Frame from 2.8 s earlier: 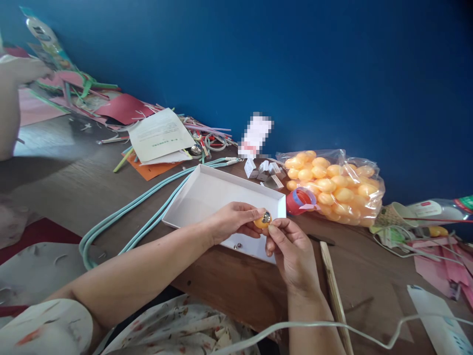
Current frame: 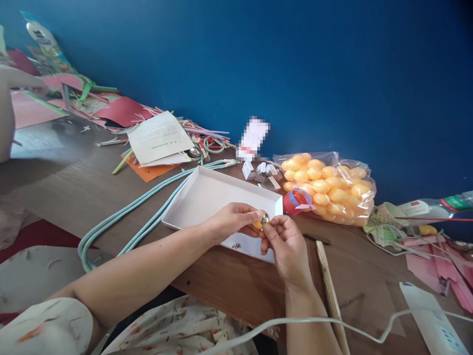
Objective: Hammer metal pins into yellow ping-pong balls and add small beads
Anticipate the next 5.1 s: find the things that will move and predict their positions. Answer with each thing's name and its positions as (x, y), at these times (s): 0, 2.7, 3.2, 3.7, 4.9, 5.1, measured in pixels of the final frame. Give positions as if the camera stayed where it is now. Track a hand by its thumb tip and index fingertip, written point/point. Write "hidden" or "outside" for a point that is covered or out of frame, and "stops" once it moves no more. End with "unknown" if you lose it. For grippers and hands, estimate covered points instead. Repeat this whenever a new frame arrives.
yellow ping-pong ball with metal pins: (261, 220) (256, 207) (255, 207) (253, 208) (250, 197) (249, 196)
small hammer with wooden handle: (330, 288) hidden hidden (270, 263) (314, 277) (314, 277)
left hand: (269, 212)/(265, 223) (258, 201)/(260, 211) (258, 200)/(261, 211) (258, 200)/(260, 211) (252, 191)/(253, 199) (252, 191)/(253, 198)

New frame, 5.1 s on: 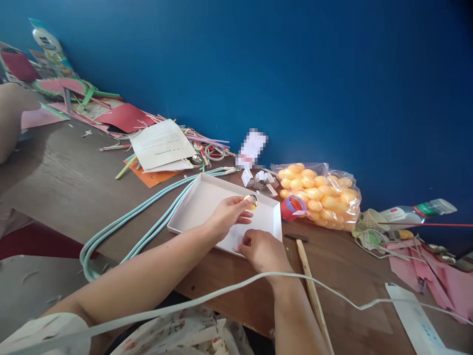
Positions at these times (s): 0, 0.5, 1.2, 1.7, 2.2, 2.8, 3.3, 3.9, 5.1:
yellow ping-pong ball with metal pins: (251, 202) (252, 204) (254, 206) (259, 211) (262, 215) stops
small metal pin: (243, 247) (250, 239) (261, 227) (268, 225) (267, 222) (265, 221) (266, 219) stops
left hand: (255, 197)/(254, 204) (257, 199)/(256, 205) (259, 201)/(258, 208) (259, 206)/(262, 213) (263, 211)/(264, 217) (265, 211)/(264, 217) stops
right hand: (239, 248)/(245, 250) (252, 238)/(252, 241) (263, 227)/(260, 228) (274, 227)/(272, 226) (269, 225)/(270, 224) stops

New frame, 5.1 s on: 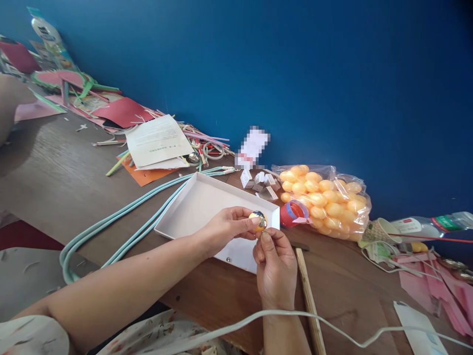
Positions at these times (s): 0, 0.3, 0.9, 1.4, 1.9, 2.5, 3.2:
left hand: (263, 220)/(261, 222) (263, 220)/(260, 222) (263, 221)/(259, 221) (264, 221)/(260, 222) (265, 222)/(260, 222) (264, 223)/(260, 223) (261, 220)/(265, 232)

